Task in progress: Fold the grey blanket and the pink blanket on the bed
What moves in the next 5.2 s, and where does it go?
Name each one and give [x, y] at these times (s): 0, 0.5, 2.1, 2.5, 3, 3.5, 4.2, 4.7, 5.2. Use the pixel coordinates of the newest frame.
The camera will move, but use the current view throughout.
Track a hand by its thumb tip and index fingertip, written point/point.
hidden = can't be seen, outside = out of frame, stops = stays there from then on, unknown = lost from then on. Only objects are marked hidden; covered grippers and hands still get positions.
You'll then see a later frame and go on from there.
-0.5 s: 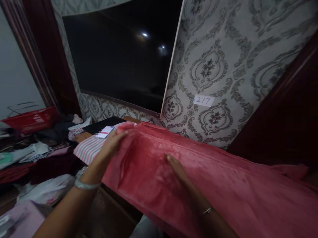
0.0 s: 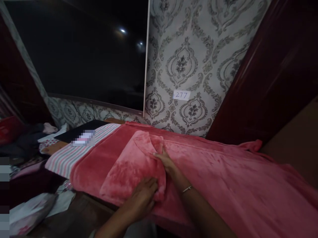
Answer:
pink fleece blanket: [191, 178] [191, 178] [200, 186] [201, 187] [210, 188] [207, 186] [197, 181] [198, 185] [206, 187]
left hand: [152, 201]/[160, 189] [151, 204]/[160, 192] [185, 213]/[193, 204] [184, 213]/[196, 207] [150, 180]/[155, 175] [148, 146]/[144, 148] [149, 145]/[143, 147] [148, 144]/[143, 145] [157, 205]/[170, 192]

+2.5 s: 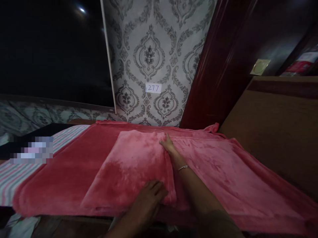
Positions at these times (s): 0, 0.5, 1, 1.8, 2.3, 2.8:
left hand: [158, 202]/[169, 193] [122, 181]/[127, 174] [122, 146]/[118, 149] [123, 144]/[117, 147] [121, 144]/[117, 145] [134, 203]/[146, 186]
right hand: [159, 142]/[163, 133] [160, 147]/[165, 137] [161, 148]/[164, 138] [160, 162]/[167, 146] [159, 168]/[165, 150] [162, 170]/[167, 153]

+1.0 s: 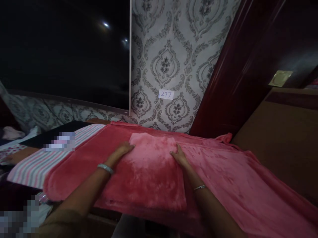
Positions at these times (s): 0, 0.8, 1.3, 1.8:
pink fleece blanket: [189, 177] [180, 174] [181, 177] [187, 178]
left hand: [134, 145]/[130, 148] [135, 144]/[130, 147] [134, 143]/[130, 144] [144, 201]/[156, 187]
right hand: [171, 152]/[174, 143] [170, 165]/[178, 151] [170, 171]/[176, 154] [174, 173]/[178, 157]

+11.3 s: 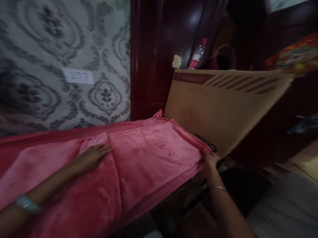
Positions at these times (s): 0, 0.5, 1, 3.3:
pink fleece blanket: [119, 172] [121, 175] [119, 176] [122, 164]
left hand: [99, 156]/[112, 150] [94, 169]/[100, 158] [85, 175]/[88, 165] [114, 147]/[115, 142]
right hand: [202, 148]/[203, 150] [137, 202]/[132, 181] [122, 217]/[107, 218] [188, 132]/[186, 135]

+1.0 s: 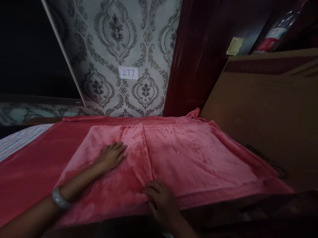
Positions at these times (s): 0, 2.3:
pink fleece blanket: [152, 162] [153, 152]
left hand: [126, 152]/[128, 145] [148, 135]/[149, 131]
right hand: [152, 199]/[140, 194] [240, 138]/[236, 141]

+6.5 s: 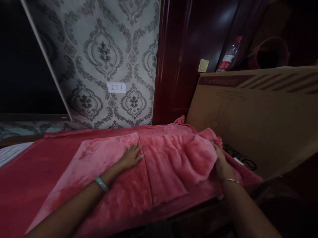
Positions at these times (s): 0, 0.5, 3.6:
left hand: [141, 154]/[141, 144] [143, 158]/[145, 150] [142, 159]/[142, 148]

